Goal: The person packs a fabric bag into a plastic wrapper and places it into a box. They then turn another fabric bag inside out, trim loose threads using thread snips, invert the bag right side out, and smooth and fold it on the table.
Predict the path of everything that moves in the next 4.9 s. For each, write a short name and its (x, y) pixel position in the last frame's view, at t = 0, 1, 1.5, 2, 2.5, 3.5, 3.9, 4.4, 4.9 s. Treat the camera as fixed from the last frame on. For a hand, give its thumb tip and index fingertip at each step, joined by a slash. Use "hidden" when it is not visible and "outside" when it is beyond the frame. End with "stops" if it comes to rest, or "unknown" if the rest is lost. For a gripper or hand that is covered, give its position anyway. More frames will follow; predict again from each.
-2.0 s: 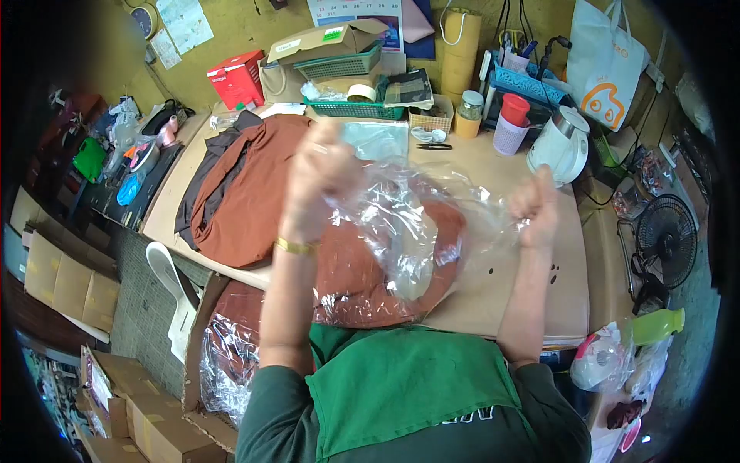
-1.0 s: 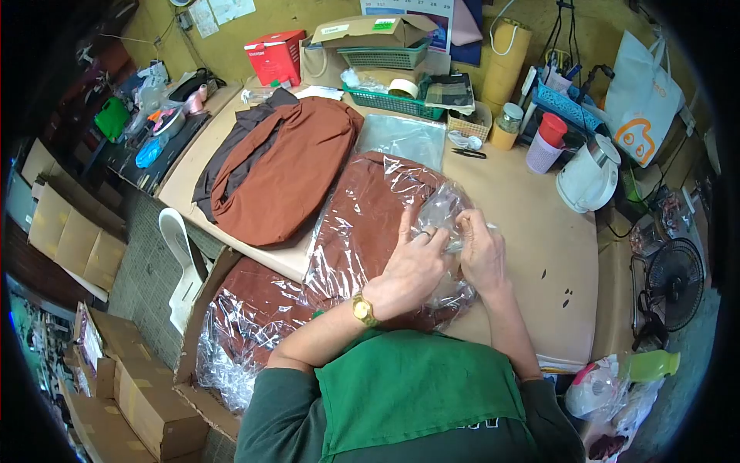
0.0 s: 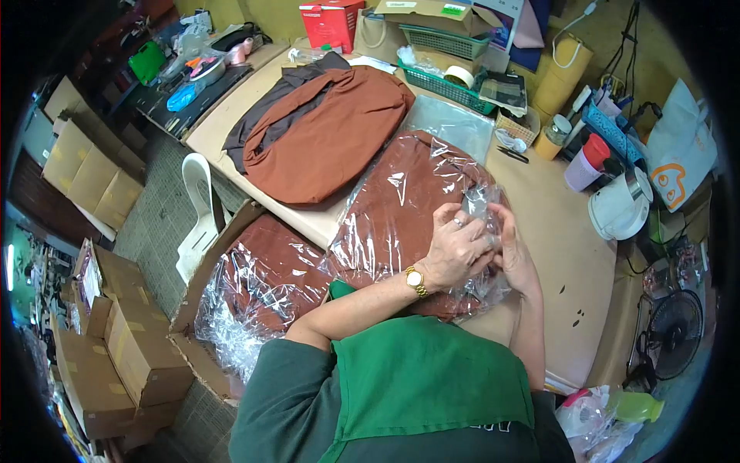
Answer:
clear plastic wrapper: (422, 223) (448, 219) (449, 214) (450, 219) (450, 222) (454, 217) (452, 219) (452, 222) (461, 221)
left hand: (487, 253)/(488, 245) (492, 256)/(490, 229) (482, 245)/(480, 244) (485, 259)/(489, 247) (484, 261)/(486, 245) (487, 249)/(487, 246) (487, 263)/(490, 253) (493, 265)/(492, 251) (503, 256)/(500, 253)
right hand: (502, 224)/(490, 216) (504, 233)/(491, 231) (498, 260)/(501, 254) (495, 250)/(497, 247) (497, 261)/(497, 266) (503, 258)/(504, 255) (500, 250)/(502, 246) (503, 259)/(503, 263) (533, 255)/(530, 252)

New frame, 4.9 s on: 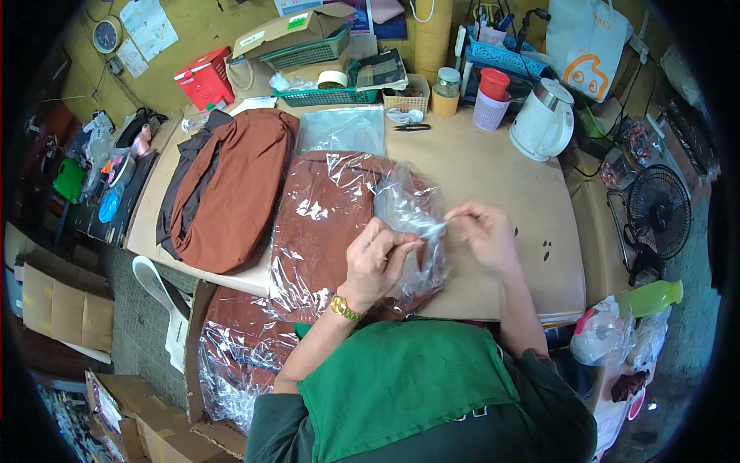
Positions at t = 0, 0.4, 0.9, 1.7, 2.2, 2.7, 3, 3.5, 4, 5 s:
rust-brown fabric bag: (340, 231) (363, 233) (365, 232) (365, 233) (363, 229) (364, 221) (491, 212) (464, 220) (445, 225) (445, 227)
clear plastic wrapper: (358, 228) (396, 227) (396, 228) (401, 228) (395, 221) (389, 213) (457, 160) (429, 217) (411, 223) (409, 226)
left hand: (415, 242)/(409, 241) (361, 235)/(342, 212) (360, 240)/(341, 214) (360, 240)/(342, 214) (360, 240)/(341, 215) (428, 252)/(404, 201) (406, 58)/(426, 38) (318, 237)/(332, 223) (315, 198)/(291, 188) (345, 234)/(323, 197)
right hand: (451, 223)/(446, 222) (476, 231)/(482, 233) (490, 250)/(502, 248) (481, 192)/(492, 194) (519, 169)/(519, 162) (481, 197)/(491, 165) (547, 181)/(543, 159) (539, 218)/(522, 212) (441, 172)/(456, 161) (465, 221)/(476, 194)

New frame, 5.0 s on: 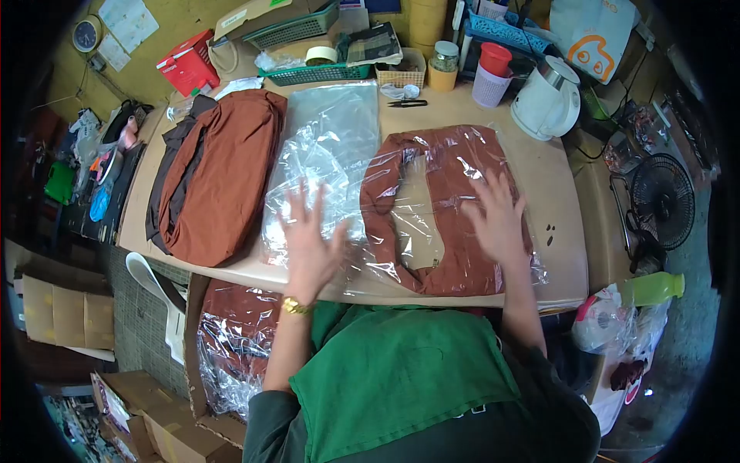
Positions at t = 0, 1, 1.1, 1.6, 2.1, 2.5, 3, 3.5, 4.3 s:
rust-brown fabric bag: (445, 211) (434, 223) (411, 232) (223, 350) (253, 330) (241, 333) stops
clear plastic wrapper: (407, 213) (399, 230) (378, 237) (218, 364) (256, 348) (245, 351) (251, 348) (239, 349) (239, 349)
black thread snips: (408, 103) (408, 103) (408, 103) (408, 103) (408, 103) (408, 103) (408, 103) (408, 103) (416, 153)
left hand: (338, 221)/(313, 184) (293, 234)/(286, 241) (269, 257)/(260, 259) (209, 396)/(188, 401) (271, 360)/(252, 365) (241, 360)/(221, 366) (219, 373)/(211, 375) (287, 304)/(289, 290) outside
right hand: (467, 205)/(479, 176) (497, 221)/(512, 200) (477, 219)/(480, 199) (227, 324)/(210, 316) (288, 327)/(271, 316) (275, 327)/(258, 317) (351, 181)/(342, 171) (407, 124)/(415, 102) (423, 160)/(425, 150)

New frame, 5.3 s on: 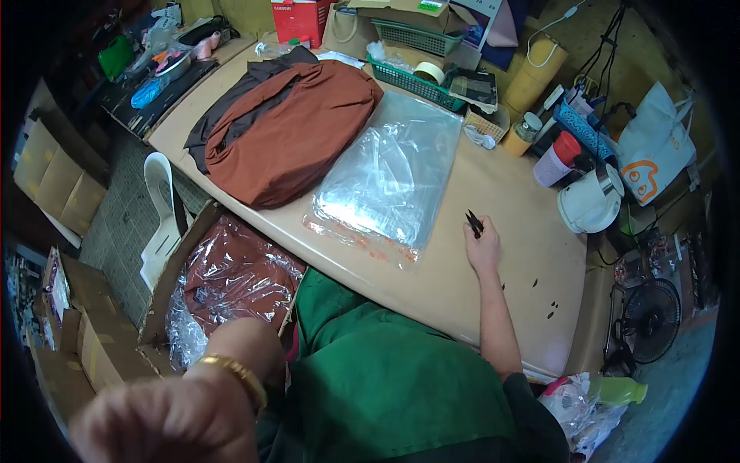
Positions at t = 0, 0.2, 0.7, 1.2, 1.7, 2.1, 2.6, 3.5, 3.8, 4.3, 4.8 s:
black thread snips: (474, 223) (472, 224) (474, 224) (543, 224) (552, 234) (557, 239) (469, 211) (478, 219) (476, 218) (473, 219) (454, 235)
rust-brown fabric bag with dark lining: (291, 131) (291, 131) (291, 131) (339, 157) (436, 247) (439, 244) (440, 247) (437, 254) (434, 255) stops
right hand: (468, 226)/(474, 224) (467, 226)/(473, 226) (466, 226)/(474, 227) (518, 207)/(507, 209) (445, 237)/(450, 228) (542, 235)/(540, 231) (458, 213)/(450, 216) (467, 214)/(458, 218) (466, 214)/(457, 220) (463, 215)/(455, 220) (446, 241)/(447, 226)

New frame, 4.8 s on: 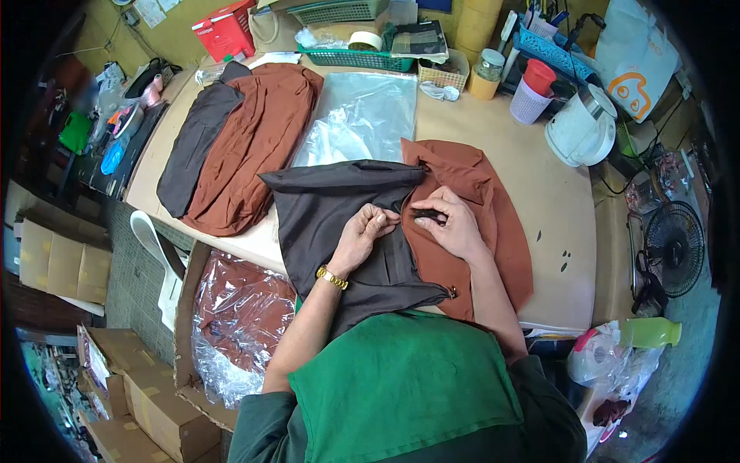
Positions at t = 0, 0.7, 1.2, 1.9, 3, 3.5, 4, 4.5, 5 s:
black thread snips: (425, 213) (421, 222) (453, 196) (535, 249) (405, 188) (406, 171) (426, 189) (435, 201) (418, 220)
rust-brown fabric bag with dark lining: (409, 240) (409, 241) (427, 229) (427, 227) (445, 242) (429, 234) (459, 241) (458, 244) (457, 250)
left hand: (382, 215)/(386, 219) (370, 210)/(378, 211) (224, 238)/(246, 222) (396, 306)/(411, 270) (356, 214)/(342, 182) (331, 211)/(329, 182) (382, 223)/(385, 203) (283, 200)/(291, 188) (374, 209)/(377, 198)
right hand: (419, 221)/(416, 204) (412, 226)/(420, 213) (447, 196)/(453, 184) (530, 247)/(534, 244) (378, 206)/(380, 195) (388, 175)/(394, 152) (407, 193)/(409, 172) (401, 202)/(415, 201) (397, 220)/(413, 219)

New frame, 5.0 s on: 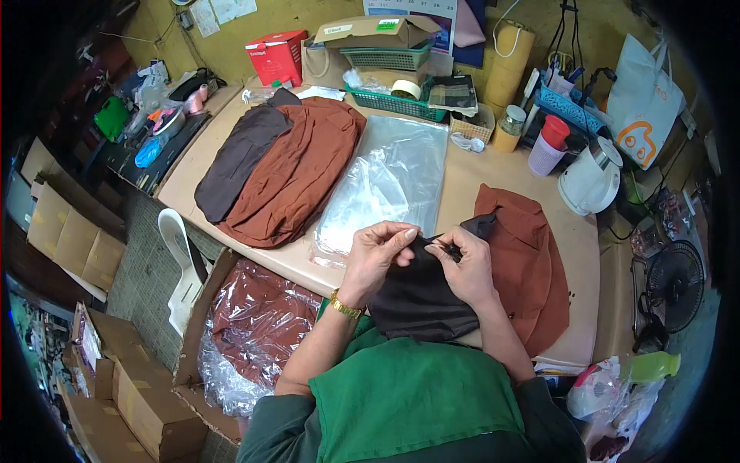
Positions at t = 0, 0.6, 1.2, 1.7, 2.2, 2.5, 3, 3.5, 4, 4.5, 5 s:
black thread snips: (446, 248) (425, 238) (451, 223) (454, 228) (463, 223) (457, 229) (427, 224) (463, 226) (474, 217) (481, 209) hidden
rust-brown fabric bag with dark lining: (474, 281) (475, 273) (476, 274) (473, 276) (473, 271) (473, 269) (475, 270) (474, 272) (474, 270) (473, 267) (466, 260)
left hand: (411, 236)/(413, 228) (393, 226)/(398, 237) (392, 232)/(402, 241) (414, 229)/(414, 220) (398, 223)/(404, 228) (396, 221)/(403, 226) (404, 227)/(410, 233) (367, 216)/(376, 232) (399, 233)/(397, 224) (412, 236)/(408, 223) (351, 223)/(349, 235)
right hand: (429, 247)/(442, 247) (430, 248)/(437, 237) (436, 225)/(447, 218) (434, 228)/(443, 227) (444, 219)/(451, 221) (442, 226)/(452, 209) (435, 235)/(437, 223) (438, 223)/(447, 221) (451, 206)/(458, 216) (460, 191)/(467, 206) (477, 210)/(481, 214)

